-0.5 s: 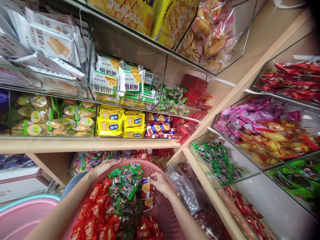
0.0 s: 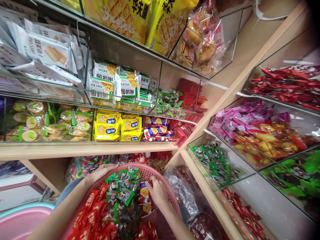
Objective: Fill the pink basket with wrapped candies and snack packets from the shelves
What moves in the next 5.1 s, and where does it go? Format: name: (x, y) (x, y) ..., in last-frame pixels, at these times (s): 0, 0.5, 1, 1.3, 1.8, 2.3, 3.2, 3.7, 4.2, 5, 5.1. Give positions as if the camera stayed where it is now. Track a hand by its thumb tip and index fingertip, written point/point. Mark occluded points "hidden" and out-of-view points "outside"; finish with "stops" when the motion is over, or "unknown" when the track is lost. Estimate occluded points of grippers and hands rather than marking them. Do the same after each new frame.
pink plastic basket: (125, 208) (128, 203) (128, 204) (128, 204) (127, 207) (124, 208) (125, 209) (127, 204) (128, 197) (128, 201) (128, 201)
red and blue biscuit packet: (151, 133) (151, 133) (151, 133) (151, 132) (153, 131) (150, 177) (145, 182) (147, 184) (143, 184) stops
right hand: (148, 182)/(149, 180) (158, 151)/(156, 152) (148, 130)/(158, 127) (149, 128)/(159, 126) (153, 126)/(157, 127) (154, 177)/(157, 173) (148, 180)/(149, 181) (155, 170)/(156, 169) (166, 125)/(168, 126) (170, 121)/(170, 123) (176, 126)/(176, 128)

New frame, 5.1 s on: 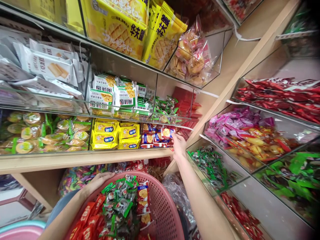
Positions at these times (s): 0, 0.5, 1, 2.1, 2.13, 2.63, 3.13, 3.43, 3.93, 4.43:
red and blue biscuit packet: (167, 133) (150, 187) (143, 186) stops
red and blue biscuit packet: (149, 128) (149, 128) (149, 128) (149, 128) (149, 128) (149, 128) (149, 128) (152, 129) (155, 174) (141, 185)
right hand: (173, 133)/(173, 134) (149, 177)/(150, 179) (142, 178)/(144, 176) (143, 190)/(141, 183) (143, 189)/(141, 183) (156, 146)/(153, 145) (146, 128)/(150, 130) (152, 125)/(155, 126) (160, 167)/(159, 167) (141, 178)/(142, 178)

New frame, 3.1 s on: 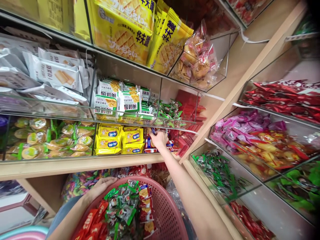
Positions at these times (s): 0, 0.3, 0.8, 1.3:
red and blue biscuit packet: (153, 132) (155, 132) (160, 180) (145, 191)
right hand: (150, 131)/(154, 134) (156, 128)/(159, 130) (164, 173)/(163, 172) (145, 184)/(145, 183)

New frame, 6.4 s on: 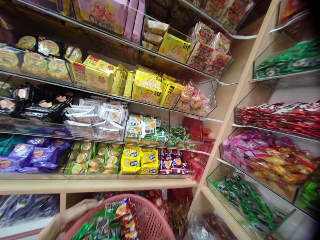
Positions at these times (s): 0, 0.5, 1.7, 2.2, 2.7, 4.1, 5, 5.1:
pink plastic basket: (120, 228) (123, 219) outside outside outside outside stops
yellow snack packet with blue logo: (150, 156) (150, 156) (154, 162) outside outside outside stops
left hand: (103, 202)/(107, 211) (105, 203)/(103, 213) (107, 206)/(108, 213) (106, 207)/(107, 213) (106, 208)/(106, 214) (105, 206)/(104, 216) stops

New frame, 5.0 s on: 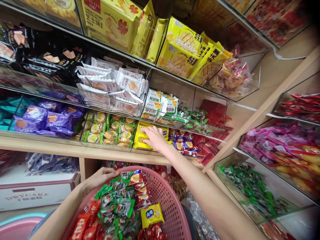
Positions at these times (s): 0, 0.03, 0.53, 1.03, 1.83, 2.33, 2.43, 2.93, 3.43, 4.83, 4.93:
pink plastic basket: (128, 211) (128, 211) (127, 217) (127, 221) (125, 221) (125, 222) stops
yellow snack packet with blue logo: (144, 137) (144, 137) (151, 144) (155, 220) (154, 213) stops
right hand: (143, 140)/(142, 133) (144, 140)/(142, 133) (153, 152)/(154, 146) (158, 215)/(160, 217) (160, 215)/(162, 216) (163, 218)/(164, 217) (163, 225)/(163, 221) (148, 236)/(148, 231) outside/(148, 233) outside/(149, 226) outside/(149, 228)

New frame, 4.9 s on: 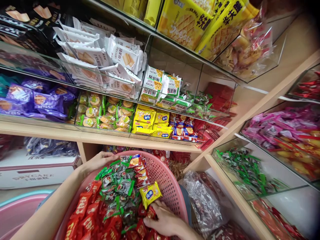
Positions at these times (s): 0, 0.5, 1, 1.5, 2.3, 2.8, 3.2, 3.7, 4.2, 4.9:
pink plastic basket: (125, 201) (125, 202) (125, 202) (125, 203) (125, 203) (125, 202) (126, 198) (128, 194) (127, 195) (125, 200)
yellow snack packet with blue logo: (143, 128) (143, 128) (143, 128) (143, 128) (143, 128) (143, 128) (143, 128) (143, 128) (144, 126) (155, 196)
right hand: (145, 221)/(148, 203) (146, 223)/(147, 206) (147, 223)/(148, 210) (149, 225)/(149, 208) (146, 215)/(145, 208) (146, 198)/(142, 200) (148, 197)/(144, 197) (146, 142)/(143, 134) (143, 130)/(136, 121) (161, 193)/(162, 196)

